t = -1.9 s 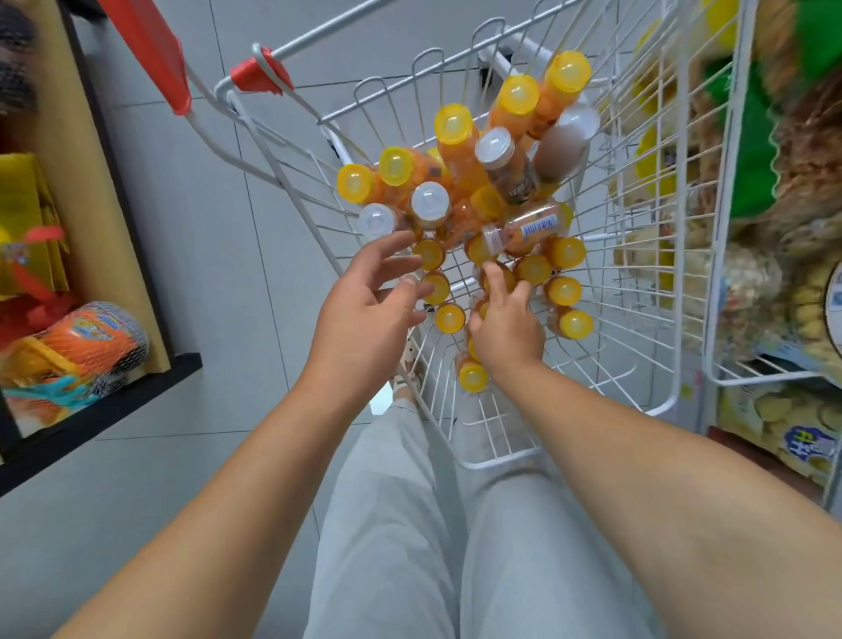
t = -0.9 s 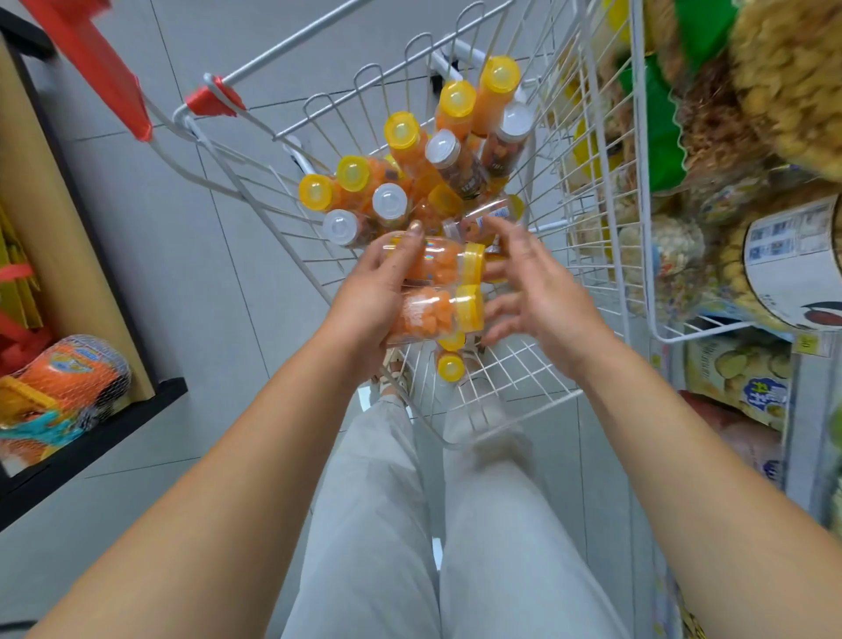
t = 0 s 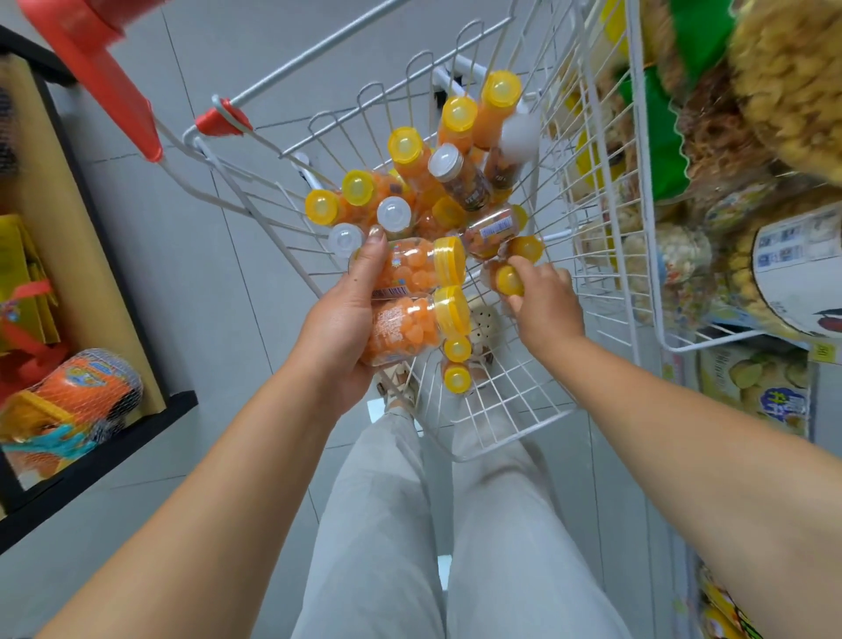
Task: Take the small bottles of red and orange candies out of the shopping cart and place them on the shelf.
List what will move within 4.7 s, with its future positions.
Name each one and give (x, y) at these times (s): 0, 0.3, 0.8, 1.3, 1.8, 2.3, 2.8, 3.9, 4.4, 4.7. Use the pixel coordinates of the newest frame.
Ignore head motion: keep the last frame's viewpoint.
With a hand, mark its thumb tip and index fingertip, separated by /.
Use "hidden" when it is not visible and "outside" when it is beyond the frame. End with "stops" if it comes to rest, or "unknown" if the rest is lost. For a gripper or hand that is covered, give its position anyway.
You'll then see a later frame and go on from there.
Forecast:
yellow-capped orange candy bottle: (418, 266) (455, 249) hidden hidden hidden hidden hidden hidden hidden hidden
yellow-capped orange candy bottle: (416, 324) (458, 349) hidden hidden hidden hidden hidden hidden hidden hidden
yellow-capped orange candy bottle: (504, 278) (581, 293) hidden hidden hidden hidden hidden hidden hidden hidden
left hand: (382, 230)/(415, 257) (413, 212)/(482, 262) unknown
right hand: (510, 293)/(509, 265) (597, 330)/(622, 276) unknown

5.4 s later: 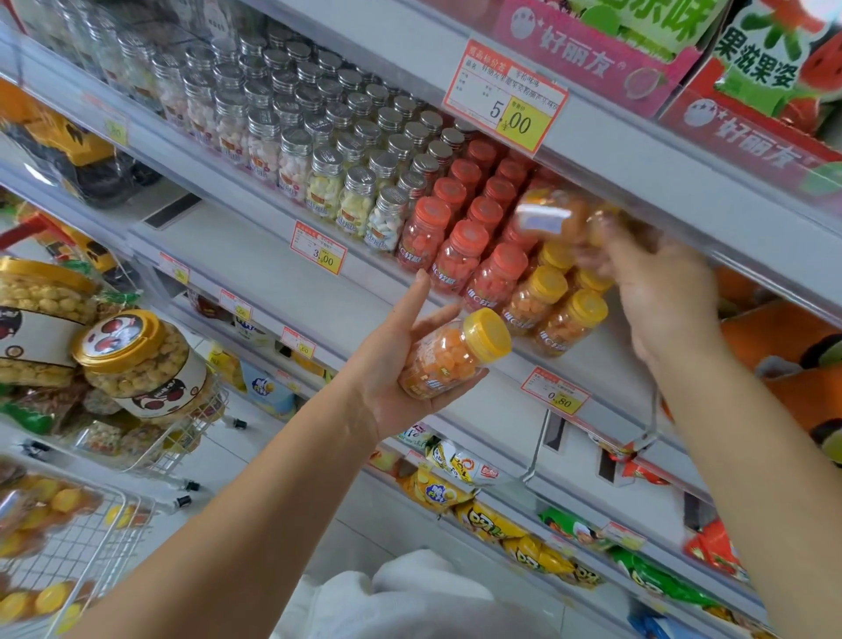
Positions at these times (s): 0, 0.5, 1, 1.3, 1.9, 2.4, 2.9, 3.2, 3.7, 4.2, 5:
yellow-capped orange candy bottle: (454, 354) (440, 366) (453, 343) (474, 332) (614, 222) (596, 222) hidden hidden hidden hidden hidden
yellow-capped orange candy bottle: hidden hidden hidden hidden hidden hidden (66, 590) (66, 590) (66, 590) (59, 597) outside
yellow-capped orange candy bottle: hidden hidden hidden hidden hidden hidden (81, 609) (81, 609) (81, 609) (68, 632) outside
left hand: (439, 279)/(471, 316) (431, 309)/(458, 328) (448, 290)/(469, 319) (464, 276)/(496, 311) (437, 306)/(460, 320) (381, 321)/(405, 335) (104, 504)/(125, 503) outside outside outside outside

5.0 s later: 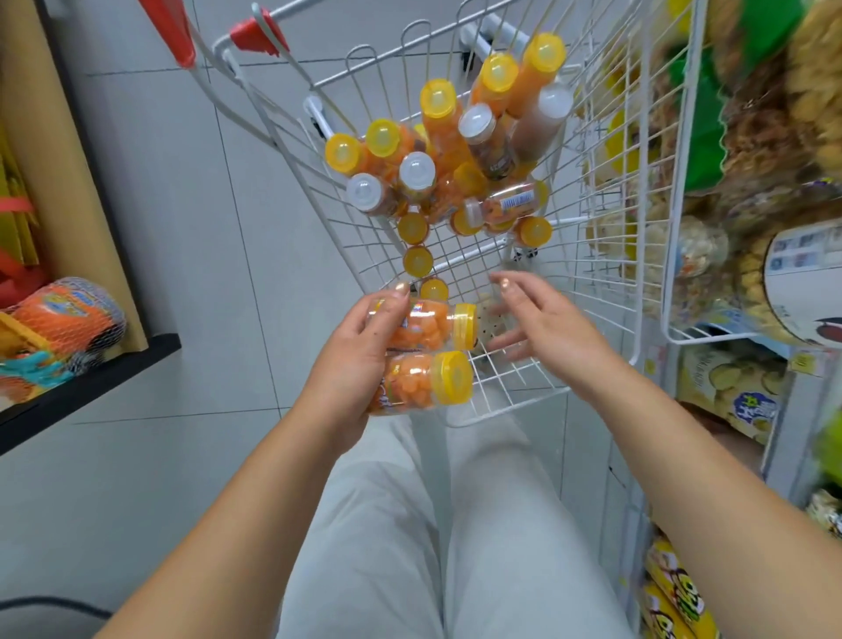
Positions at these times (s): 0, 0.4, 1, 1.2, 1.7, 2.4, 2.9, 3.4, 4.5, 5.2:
yellow-capped orange candy bottle: (428, 325) (401, 339) (361, 348) (392, 349) hidden hidden hidden hidden hidden hidden
yellow-capped orange candy bottle: (421, 379) (400, 394) (375, 395) (399, 380) (572, 539) outside outside outside outside outside
yellow-capped orange candy bottle: (434, 290) (434, 290) (443, 291) (473, 296) hidden hidden hidden hidden hidden hidden
yellow-capped orange candy bottle: hidden hidden hidden (485, 349) outside hidden outside hidden hidden hidden
left hand: (406, 288)/(418, 295) (366, 303)/(387, 312) (323, 322)/(363, 330) (357, 324)/(406, 342) unknown
right hand: (510, 295)/(510, 275) (513, 309)/(513, 288) (447, 307)/(438, 283) (491, 322)/(498, 281) unknown

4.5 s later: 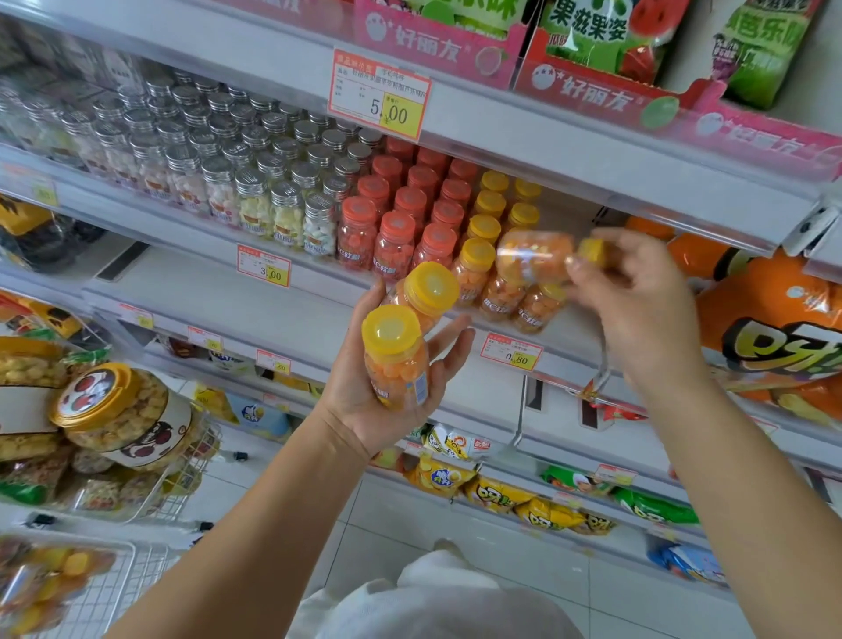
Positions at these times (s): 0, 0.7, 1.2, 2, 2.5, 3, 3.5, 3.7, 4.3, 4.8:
yellow-capped orange candy bottle: (424, 295) (426, 323) (445, 322) (570, 222) (552, 232) (552, 232) (552, 232) (552, 232) hidden hidden
yellow-capped orange candy bottle: (396, 356) (399, 377) (432, 373) (412, 373) (422, 363) (462, 323) (584, 191) (570, 201) hidden hidden
left hand: (391, 283)/(459, 298) (395, 312)/(448, 337) (419, 298)/(468, 329) (415, 337)/(432, 353) (422, 331)/(434, 340) (433, 313)/(451, 333) (421, 316)/(437, 313) (407, 326)/(423, 324) (326, 363)/(341, 357) outside
right hand: (564, 264)/(585, 238) (552, 247)/(538, 233) (468, 302)/(455, 296) (561, 224)/(562, 217) (550, 236)/(536, 230) (486, 296)/(479, 279) (585, 188)/(608, 186) (558, 198)/(567, 193) (500, 247)/(484, 230) (107, 517)/(91, 515)

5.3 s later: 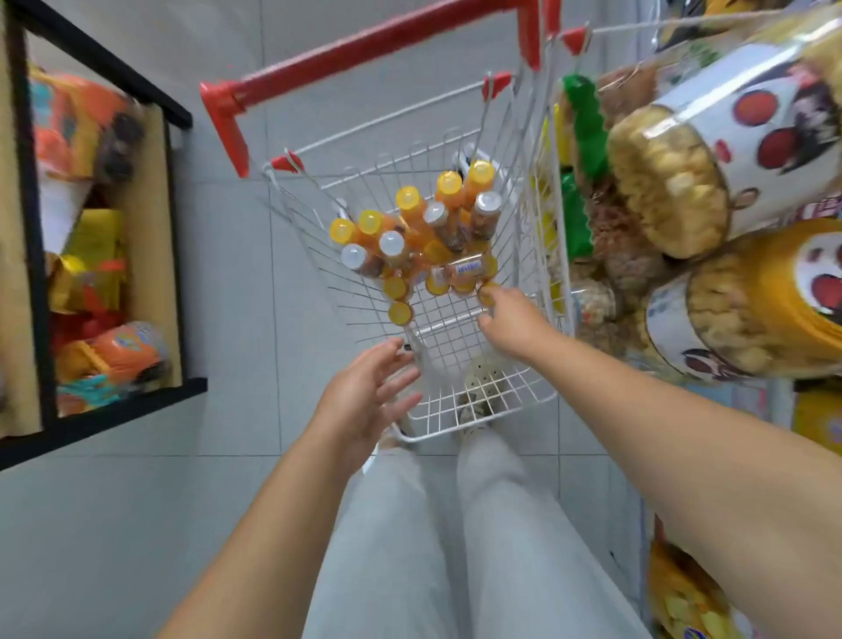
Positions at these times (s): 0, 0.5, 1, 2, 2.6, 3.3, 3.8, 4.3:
yellow-capped orange candy bottle: (488, 295) hidden hidden (452, 334) (445, 345) (451, 359) (510, 469) outside
yellow-capped orange candy bottle: (463, 283) (462, 284) (461, 285) (452, 307) (423, 321) (423, 338) (470, 415) hidden
yellow-capped orange candy bottle: (488, 265) (488, 265) (488, 265) (470, 289) (446, 305) (444, 312) (523, 385) hidden
yellow-capped orange candy bottle: (437, 282) (437, 282) (437, 282) (437, 282) (437, 282) (460, 282) (613, 348) hidden
silver-capped candy bottle with barcode: (462, 270) (457, 277) (450, 312) stops
left hand: (401, 342)/(409, 342) (398, 294)/(405, 301) (391, 287)/(398, 292) (425, 288)/(442, 307) (422, 294)/(445, 311) (421, 306)/(439, 322) (502, 373)/(521, 407) unknown
right hand: (480, 312)/(481, 286) (463, 291)/(468, 259) (455, 303)/(466, 285) (447, 322)/(455, 297) (465, 271)/(454, 264) (456, 278)/(478, 272) (654, 383)/(661, 384) unknown

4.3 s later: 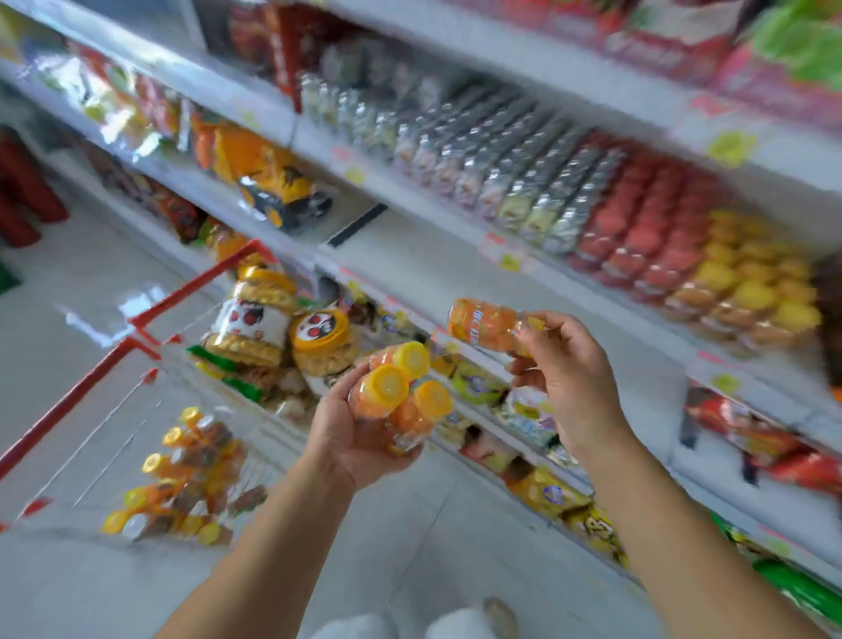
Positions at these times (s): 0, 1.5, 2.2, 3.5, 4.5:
yellow-capped orange candy bottle: (417, 414) (730, 412) (725, 396) outside hidden
yellow-capped orange candy bottle: (378, 393) (708, 375) (698, 359) (685, 345) (787, 287)
yellow-capped orange candy bottle: (401, 361) (739, 350) outside outside outside
yellow-capped orange candy bottle: (493, 327) outside stops
left hand: (382, 364)/(402, 371) (711, 338)/(742, 373) (699, 331)/(715, 350) (666, 325)/(706, 349) (716, 283)/(742, 296)
right hand: (519, 328)/(522, 325) (805, 327)/(782, 320) outside outside (834, 277)/outside

